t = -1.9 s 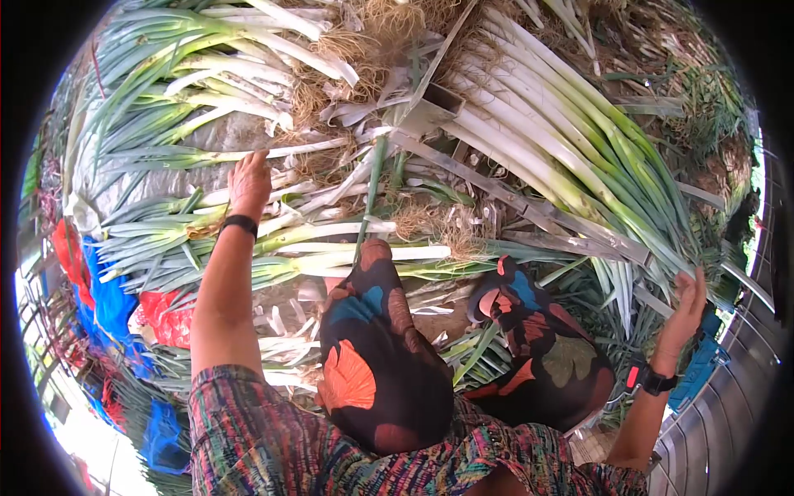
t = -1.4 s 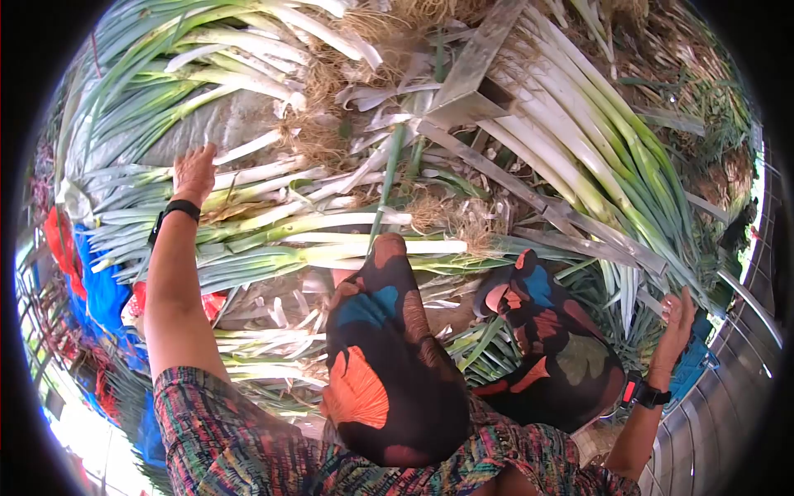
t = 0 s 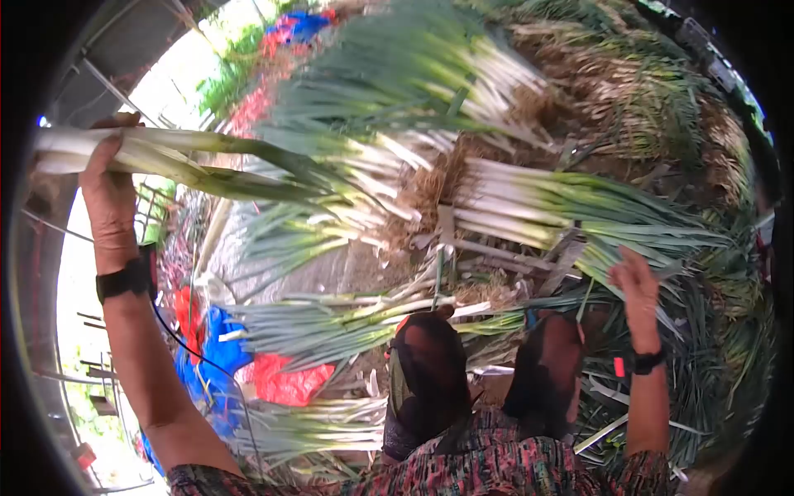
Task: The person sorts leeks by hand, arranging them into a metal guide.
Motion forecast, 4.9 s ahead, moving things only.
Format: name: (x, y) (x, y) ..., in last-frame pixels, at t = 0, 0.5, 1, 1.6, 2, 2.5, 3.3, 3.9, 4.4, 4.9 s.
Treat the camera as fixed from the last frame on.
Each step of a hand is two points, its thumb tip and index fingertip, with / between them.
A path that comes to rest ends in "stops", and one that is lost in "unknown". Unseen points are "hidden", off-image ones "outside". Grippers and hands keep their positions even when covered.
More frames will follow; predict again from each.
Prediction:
thick leek: (192, 174) hidden (726, 295) (606, 148) (548, 184) (585, 159) (581, 218) (577, 230) (568, 154) (541, 167)
slender leek: (205, 141) hidden (734, 286) (607, 155) (542, 190) stops

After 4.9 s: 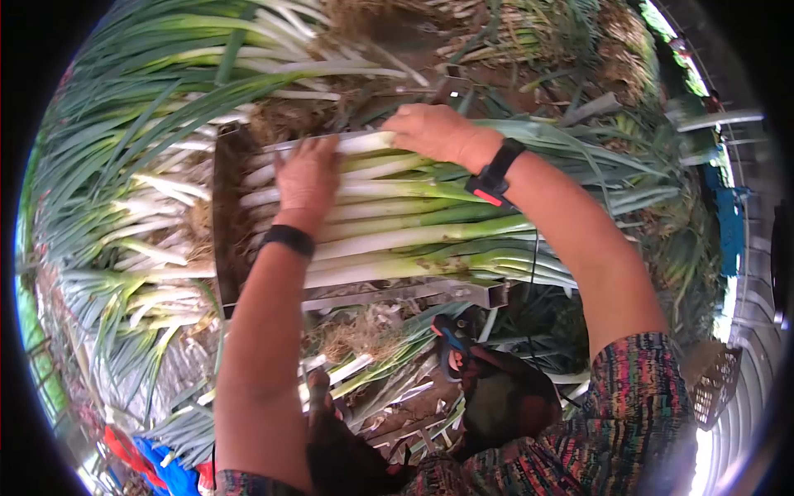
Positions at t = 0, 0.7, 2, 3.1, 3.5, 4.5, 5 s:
thick leek: (397, 140) (438, 137) (417, 145) (423, 141) (414, 141) stops
left hand: (339, 156)/(333, 137) (338, 159)/(340, 140) (342, 154)/(337, 148) (340, 169)/(330, 142) (330, 175)/(309, 152) (260, 425)/(257, 423) (259, 406)/(247, 391)
right hand: (402, 145)/(386, 127) (453, 137)/(441, 124) (473, 192)/(469, 177) (448, 149)/(451, 124) (448, 147)/(451, 122) (457, 129)/(452, 107) (566, 199)/(569, 164)

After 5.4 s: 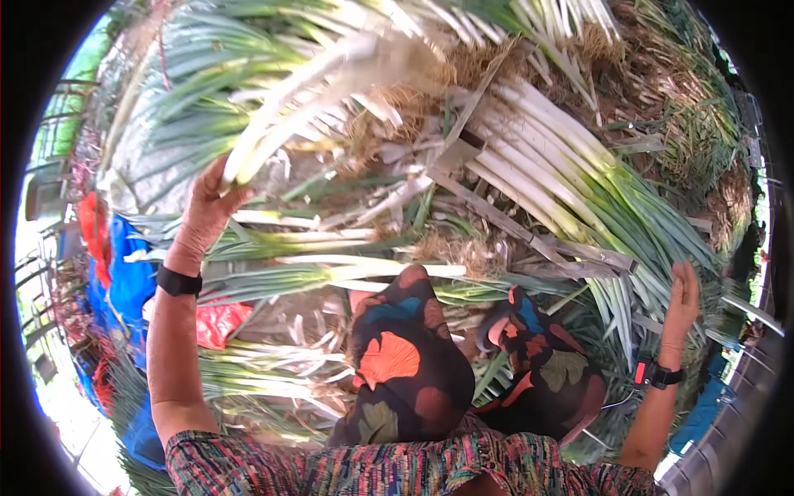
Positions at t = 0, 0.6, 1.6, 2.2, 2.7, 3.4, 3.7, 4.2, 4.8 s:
pair of leeks: (233, 177) hidden outside outside outside outside outside outside outside

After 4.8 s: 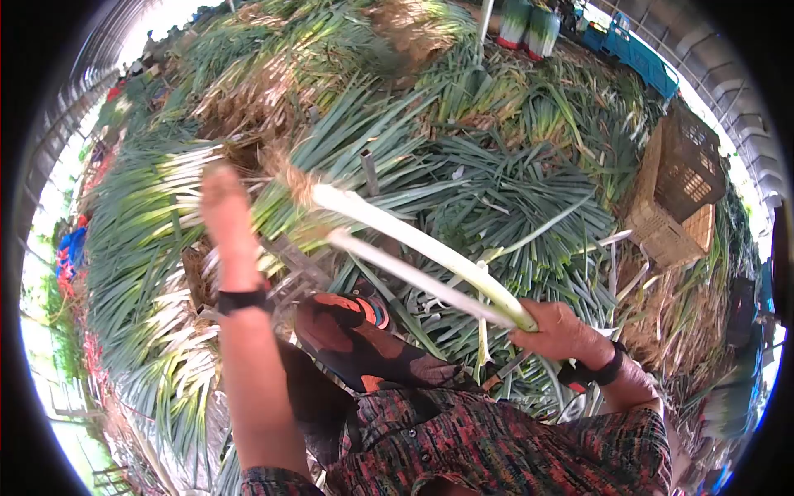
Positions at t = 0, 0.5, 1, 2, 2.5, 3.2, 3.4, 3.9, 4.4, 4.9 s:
pair of leeks: (515, 316) (495, 291) (489, 274) (531, 278) (416, 265) (353, 336) (326, 314) (293, 241) (257, 203) (261, 223)
left hand: (243, 170)/(240, 167) (356, 243)/(358, 234) (303, 273)/(307, 280) (268, 220)/(259, 213) (390, 210)/(396, 218) (281, 298)/(288, 303) (280, 277)/(289, 286) (205, 255)/(227, 246) (235, 294)/(233, 289) (229, 260)/(221, 250)
right hand: (512, 337)/(511, 310) (507, 309)/(509, 282) (516, 294)/(506, 251) (524, 288)/(530, 270) (428, 288)/(444, 271) (409, 261)/(411, 255) (381, 292)/(374, 286) (319, 252)/(283, 227) (265, 198)/(235, 202) (269, 226)/(247, 220)

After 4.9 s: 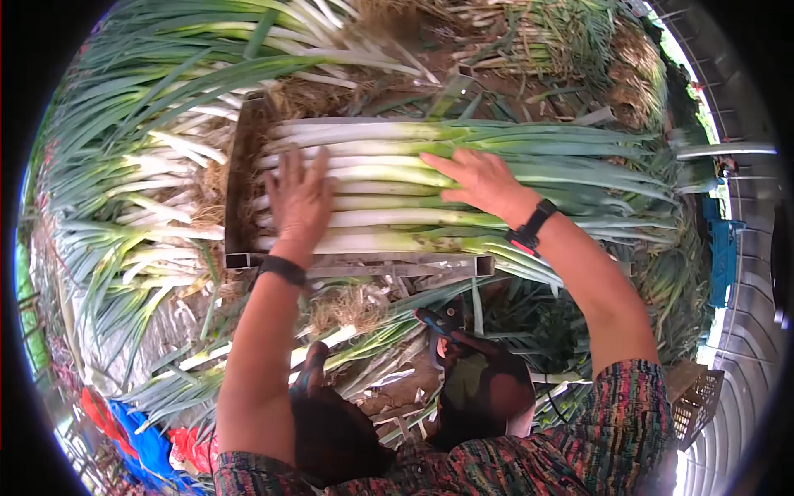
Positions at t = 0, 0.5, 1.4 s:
pair of leeks: (428, 167) (408, 178) (422, 177)
left hand: (332, 180)/(326, 149) (323, 181)/(318, 150) (247, 368)/(242, 349)
right hand: (450, 197)/(425, 156) (425, 184)/(422, 147) (542, 230)/(553, 198)

